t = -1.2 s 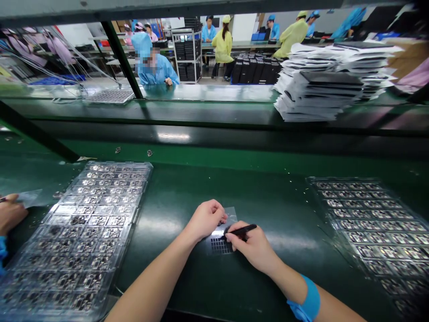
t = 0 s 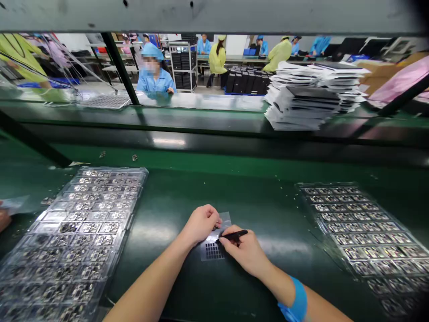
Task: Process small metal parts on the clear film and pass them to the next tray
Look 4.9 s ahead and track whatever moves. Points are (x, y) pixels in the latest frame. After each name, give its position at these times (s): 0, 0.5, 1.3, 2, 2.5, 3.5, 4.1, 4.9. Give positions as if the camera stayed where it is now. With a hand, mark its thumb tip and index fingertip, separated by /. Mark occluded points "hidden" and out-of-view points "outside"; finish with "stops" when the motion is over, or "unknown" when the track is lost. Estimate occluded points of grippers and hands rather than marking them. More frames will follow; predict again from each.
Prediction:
black tweezers: (234, 234) (233, 236) (253, 222) (253, 221) (252, 221) (260, 225) (250, 219) (250, 225)
small metal part: (217, 224) (218, 224) (220, 235) (220, 237) (220, 237) (224, 235) (230, 233) (232, 235)
left hand: (218, 215)/(219, 218) (218, 215)/(220, 219) (228, 222)/(227, 229) (228, 222)/(228, 230) (228, 223)/(228, 230) (232, 219)/(230, 227) (237, 223)/(240, 221) (238, 224)/(241, 220)
right hand: (223, 238)/(222, 240) (222, 239)/(221, 243) (239, 223)/(240, 227) (239, 222)/(240, 226) (239, 222)/(240, 226) (248, 220)/(243, 224) (236, 220)/(237, 227) (238, 221)/(237, 231)

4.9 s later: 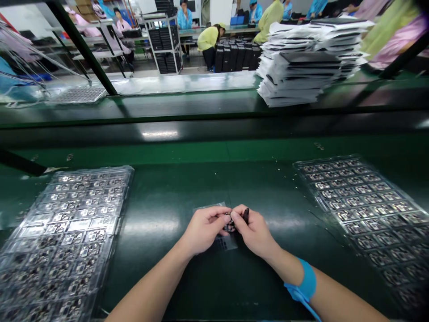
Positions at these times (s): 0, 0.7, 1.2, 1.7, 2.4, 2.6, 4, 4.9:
black tweezers: (245, 216) (246, 214) (232, 216) (236, 208) (235, 212) (236, 212) (237, 202) (250, 207)
small metal part: (229, 224) (251, 231) (261, 242) (201, 151) stops
small metal part: hidden hidden hidden hidden hidden hidden (203, 209) (230, 223)
left hand: (232, 217)/(235, 211) (229, 211)/(227, 207) (227, 210)/(226, 207) (195, 163)/(189, 161) (99, 256)/(105, 245) (45, 260)/(56, 257) (215, 205)/(206, 198) (237, 223)/(234, 223)
right hand: (232, 213)/(232, 223) (234, 211)/(232, 219) (230, 217)/(222, 219) (232, 209)/(223, 209) (230, 213)/(222, 213) (229, 214)/(222, 214) (232, 201)/(232, 210) (231, 209)/(233, 214)

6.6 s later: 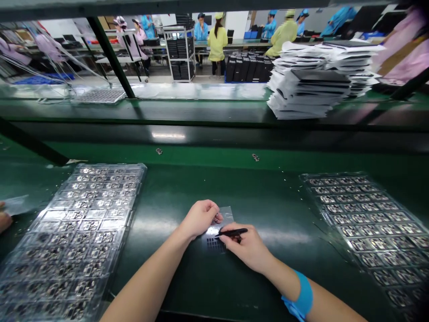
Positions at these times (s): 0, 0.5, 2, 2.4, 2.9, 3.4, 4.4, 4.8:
black tweezers: (232, 233) (230, 235) (239, 227) (254, 216) (254, 215) (253, 216) (246, 230) (252, 219)
small metal part: (217, 217) (213, 218) (215, 218) (225, 226) (226, 225) stops
left hand: (218, 209)/(219, 215) (217, 210)/(219, 215) (220, 209)/(221, 216) (229, 216)/(230, 226) (231, 215)/(230, 225) (231, 216)/(230, 226) (229, 214)/(229, 223) (231, 212)/(231, 221)
right hand: (221, 237)/(218, 235) (221, 237)/(217, 241) (226, 231)/(225, 234) (240, 217)/(240, 222) (240, 216)/(239, 220) (239, 215)/(238, 220) (237, 226)/(233, 226) (246, 217)/(240, 219)

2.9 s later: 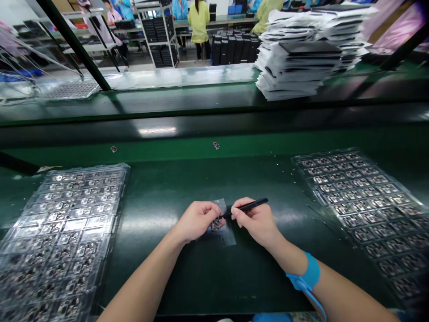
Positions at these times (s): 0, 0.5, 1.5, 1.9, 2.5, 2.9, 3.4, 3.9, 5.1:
black tweezers: (247, 207) (246, 207) (239, 224) (245, 211) (243, 207) (250, 213) (245, 217) (243, 206) (239, 208)
small metal part: (217, 223) (215, 223) (211, 224) (215, 224) (221, 220) (224, 218) (228, 222) (207, 170) (155, 175)
left hand: (223, 209)/(223, 219) (224, 210)/(223, 220) (221, 208)/(221, 218) (223, 206)/(223, 215) (229, 216)/(234, 209) (230, 215)/(234, 207) (231, 216)/(236, 208) (202, 163)/(199, 163) (95, 248)/(99, 241)
right hand: (232, 209)/(232, 213) (231, 209)/(231, 213) (230, 221)/(225, 222) (238, 210)/(232, 213) (227, 211)/(231, 220) (236, 210)/(234, 220) (231, 213)/(232, 225) (234, 200)/(231, 208) (229, 207)/(233, 216)

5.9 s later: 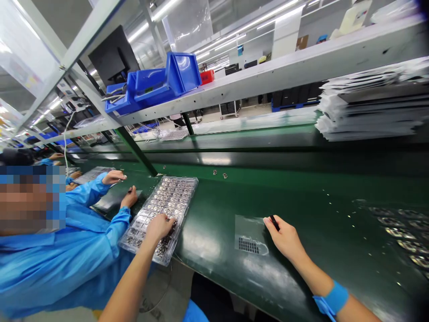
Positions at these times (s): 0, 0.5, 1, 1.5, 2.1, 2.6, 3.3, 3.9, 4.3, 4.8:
black tweezers: (275, 223) (275, 223) (278, 221) (281, 219) (279, 223) (278, 223) (277, 223) (280, 222) (273, 223) (260, 233)
small metal part: hidden (174, 220) (242, 211) (261, 221) (261, 223) (262, 226) (260, 230) (259, 232) (250, 219) (248, 219)
left hand: (173, 218)/(168, 223) (176, 216)/(170, 219) (245, 210)/(242, 210) (267, 222)/(265, 226) (266, 226)/(266, 229) (268, 229)/(265, 231) (268, 223)/(267, 230) (265, 224)/(263, 230) (254, 211)/(253, 215) (252, 212)/(252, 216)
right hand: (265, 219)/(268, 229) (266, 219)/(269, 229) (268, 217)/(273, 227) (267, 216)/(268, 222) (266, 218)/(265, 224) (266, 218)/(266, 224) (266, 218)/(266, 225) (267, 218)/(268, 224) (267, 219)/(262, 227) (252, 233)/(250, 233)

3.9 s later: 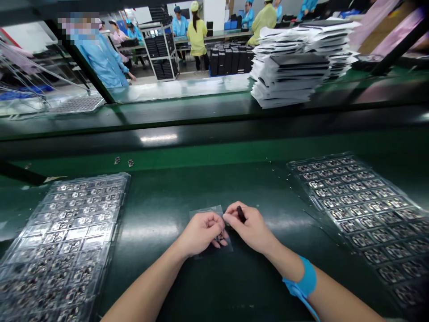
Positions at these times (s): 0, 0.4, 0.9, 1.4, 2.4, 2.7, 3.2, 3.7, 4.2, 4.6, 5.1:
black tweezers: (241, 215) (233, 217) (221, 235) (219, 236) (243, 214) stops
small metal part: (220, 235) (207, 220) (205, 220) (206, 220) (212, 228) (215, 236) (219, 241) (215, 228) stops
left hand: (226, 222)/(223, 229) (211, 207)/(210, 213) (208, 208)/(209, 215) (207, 210)/(210, 216) (216, 214)/(217, 222) (224, 222)/(225, 232) (228, 230)/(227, 241) (219, 215)/(221, 224) stops
right hand: (227, 213)/(229, 220) (227, 216)/(222, 225) (212, 239)/(209, 239) (210, 240)/(206, 241) (227, 217)/(228, 219) (228, 214)/(228, 214) (226, 214)/(227, 217) stops

